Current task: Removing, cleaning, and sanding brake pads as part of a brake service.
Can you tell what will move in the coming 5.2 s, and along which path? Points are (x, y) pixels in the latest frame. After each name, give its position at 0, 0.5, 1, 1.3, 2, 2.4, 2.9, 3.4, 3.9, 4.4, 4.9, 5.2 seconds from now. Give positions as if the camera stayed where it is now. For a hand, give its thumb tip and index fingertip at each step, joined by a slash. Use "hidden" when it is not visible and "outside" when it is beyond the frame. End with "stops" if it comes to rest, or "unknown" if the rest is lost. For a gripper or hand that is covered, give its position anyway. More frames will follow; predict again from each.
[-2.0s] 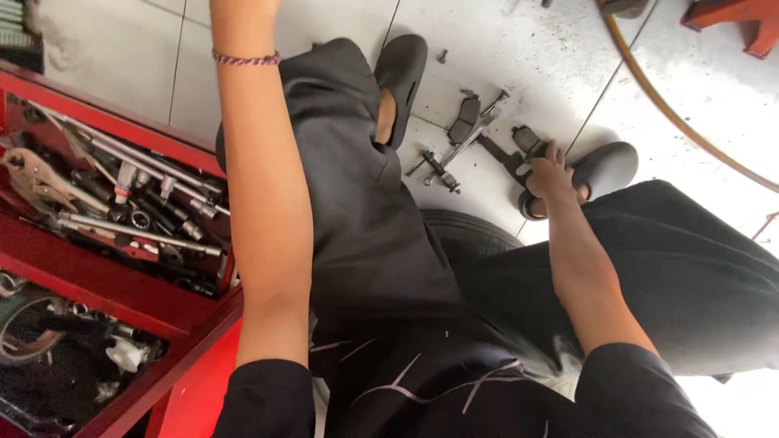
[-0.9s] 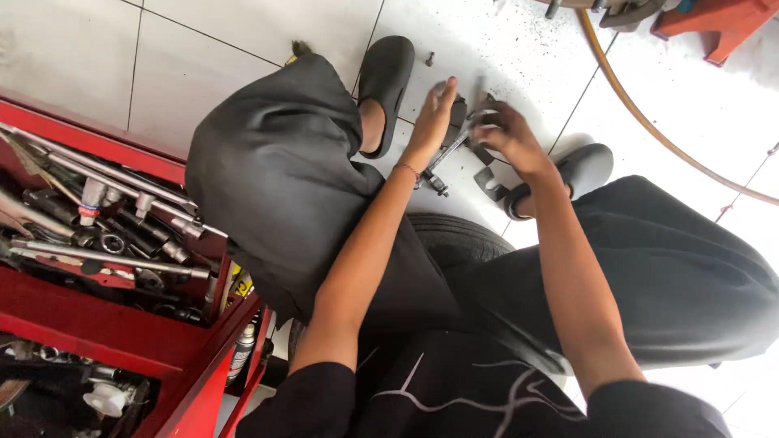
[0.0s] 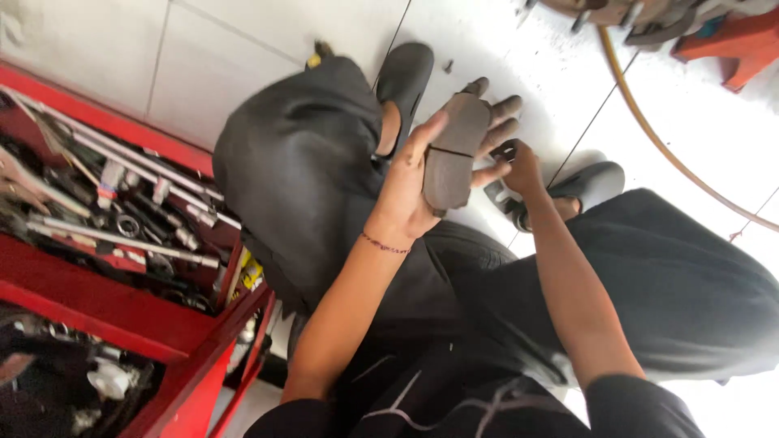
grey brake pad with center groove: (453, 152) (552, 197) (518, 192) (530, 185) (516, 192) (545, 113) (517, 98) (531, 117) (511, 114) (502, 129) (508, 104) (507, 124)
piece of dark sandpaper: (503, 152) (546, 152) (700, 151) (755, 110) (662, 122) outside outside (602, 99) (539, 128) (484, 156) (535, 115) (505, 154)
left hand: (439, 113)/(484, 88) (543, 247)/(616, 107) (533, 165)/(583, 116) (539, 207)/(596, 106) (533, 216)/(557, 50) (440, 68)/(548, 96) (431, 81)/(544, 58) (475, 142)/(544, 72) (450, 155)/(501, 85) (434, 158)/(489, 111) (467, 172)/(500, 97) (463, 190)/(505, 57)
right hand: (498, 157)/(505, 147) (636, 150)/(627, 97) (649, 205)/(653, 163) (686, 157)/outside (563, 162)/(555, 123) (677, 84)/(640, 98) outside (606, 106)/(615, 92) (482, 245)/(486, 166) (543, 162)/(530, 115) (543, 177)/(537, 119) (547, 173)/(536, 123)

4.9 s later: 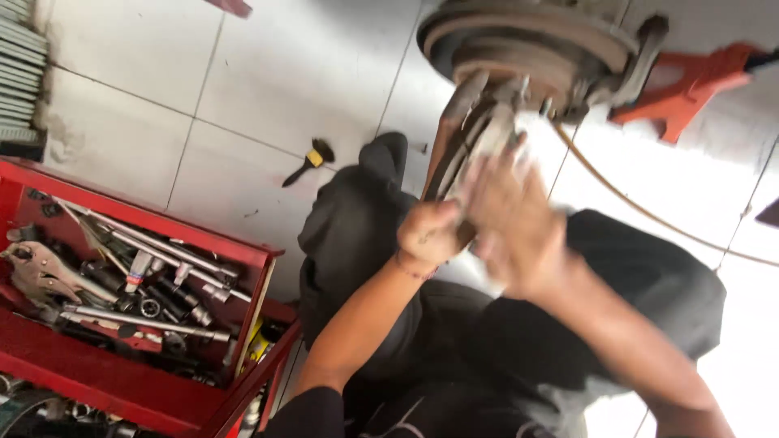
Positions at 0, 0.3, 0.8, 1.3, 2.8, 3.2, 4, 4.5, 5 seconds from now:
grey brake pad with center groove: (475, 148) (473, 159) (479, 143) (480, 149) (487, 144) (493, 143) (498, 163) (503, 163) (496, 172)
piece of dark sandpaper: (489, 148) (474, 181) (479, 160) (464, 169) (507, 118) (515, 117) (515, 141) (514, 139) (516, 149)
left hand: (448, 200)/(467, 143) (444, 206)/(465, 112) (434, 190)/(467, 151) (431, 162)/(469, 138) (448, 176)/(488, 158) (444, 179)/(466, 177) (475, 225)/(501, 109) (511, 235)/(510, 107) (499, 232)/(493, 105)
right hand: (502, 193)/(493, 153) (509, 194)/(495, 159) (488, 206)/(478, 178) (484, 199)/(470, 172) (504, 179)/(489, 139) (494, 204)/(476, 169) (481, 231)/(512, 149) (510, 223)/(513, 156) (506, 226)/(507, 154)

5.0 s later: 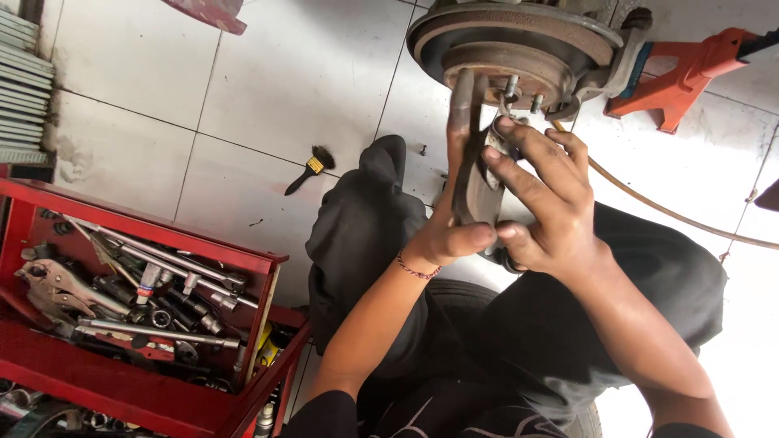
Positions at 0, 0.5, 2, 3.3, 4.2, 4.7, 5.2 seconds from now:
grey brake pad with center groove: (480, 168) (462, 163) (449, 161) (459, 167) (437, 144) (458, 153) (454, 197)
piece of dark sandpaper: (498, 144) (490, 115) (473, 160) hidden (483, 129) stops
left hand: (482, 229)/(475, 99) (443, 224)/(451, 122) (432, 204)/(436, 88) (440, 218)/(435, 98) (398, 203)/(412, 96) (462, 236)/(469, 148) (413, 247)/(452, 121)
right hand: (490, 222)/(489, 149) (490, 214)/(475, 153) (464, 250)/(450, 211) (472, 252)/(454, 204) (486, 179)/(467, 149) (493, 200)/(483, 161) (489, 248)/(485, 193)

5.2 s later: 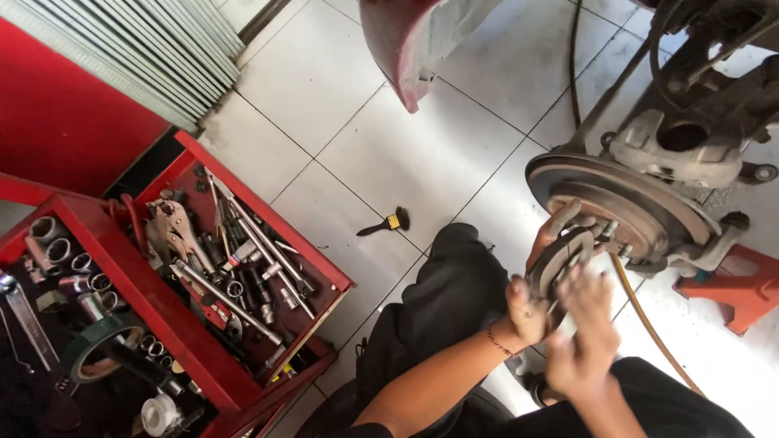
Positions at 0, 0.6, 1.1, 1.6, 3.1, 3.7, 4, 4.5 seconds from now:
grey brake pad with center groove: (557, 262) (559, 245) (553, 238) (553, 245) (549, 237) (561, 251) (561, 247) (570, 250)
piece of dark sandpaper: (586, 223) (584, 223) (578, 227) hidden (580, 230) (585, 232) (575, 245) (589, 240)
left hand: (516, 284)/(569, 208) (535, 275)/(552, 207) (527, 278)/(542, 208) (531, 271)/(550, 196) (514, 259)/(534, 191) (546, 288)/(558, 211) (549, 284)/(562, 211) (550, 281)/(569, 217)
right hand: (567, 319)/(575, 274) (576, 279)/(569, 247) (568, 282)/(559, 246) (567, 292)/(554, 270) (561, 291)/(557, 264) (581, 283)/(577, 253) (576, 294)/(568, 265) (585, 278)/(590, 251)

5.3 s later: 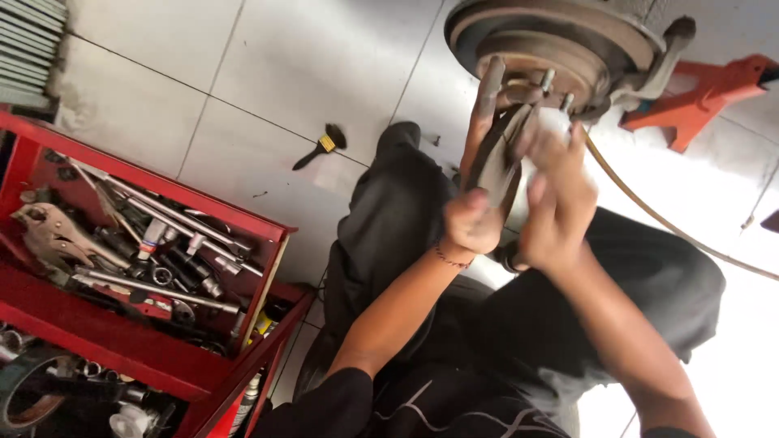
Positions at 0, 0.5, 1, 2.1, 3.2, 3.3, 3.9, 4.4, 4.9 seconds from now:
grey brake pad with center groove: (499, 158) (492, 171) (475, 159) (490, 165) (520, 178) (526, 178) (545, 172) (542, 176) (618, 215)
piece of dark sandpaper: (543, 127) (466, 242) (486, 190) (491, 181) hidden hidden hidden hidden hidden
left hand: (479, 199)/(495, 130) (450, 203)/(478, 126) (433, 191)/(466, 103) (473, 216)/(485, 126) (469, 186)/(540, 120) (488, 184)/(546, 123) (521, 178)/(525, 165) (514, 190)/(521, 168) (593, 266)/(615, 187)
right hand: (523, 190)/(509, 164) (540, 174)/(527, 145) (497, 213)/(482, 195) (525, 207)/(523, 183) (553, 184)/(563, 133) (543, 188)/(559, 144) (617, 168)/(606, 141) (605, 171)/(602, 138) (654, 208)/(671, 166)

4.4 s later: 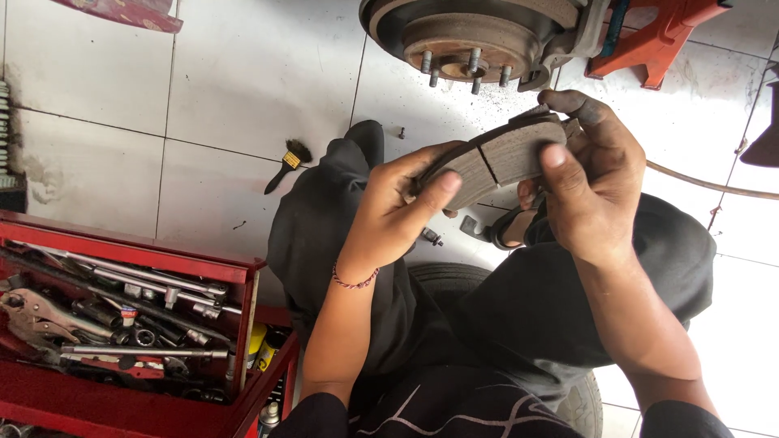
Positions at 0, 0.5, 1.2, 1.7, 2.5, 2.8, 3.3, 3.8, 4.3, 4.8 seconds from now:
grey brake pad with center groove: (489, 163) (584, 187) (647, 245) (610, 234) (613, 223) (606, 219) (579, 210) (570, 211) (561, 213) (558, 212)
piece of dark sandpaper: hidden hidden (715, 208) (642, 232) (631, 207) (632, 205) (615, 193) (589, 206) (564, 223) (560, 222)
left hand: (461, 185)/(469, 156) (561, 251)/(573, 159) (621, 279)/(653, 218) (593, 264)/(591, 218) (578, 278)/(636, 163) (561, 252)/(540, 248) (545, 238)/(529, 252) (533, 234)/(518, 252) (525, 237)/(514, 251) (522, 235)/(510, 251)
right hand: (551, 148)/(548, 107) (624, 173)/(640, 120) (697, 209)/(696, 200) (658, 249)/(665, 231) (625, 241)/(638, 202) (625, 237)/(643, 201) (604, 236)/(621, 196) (584, 240)/(587, 207) (578, 245)/(578, 213) (577, 245)/(577, 211)

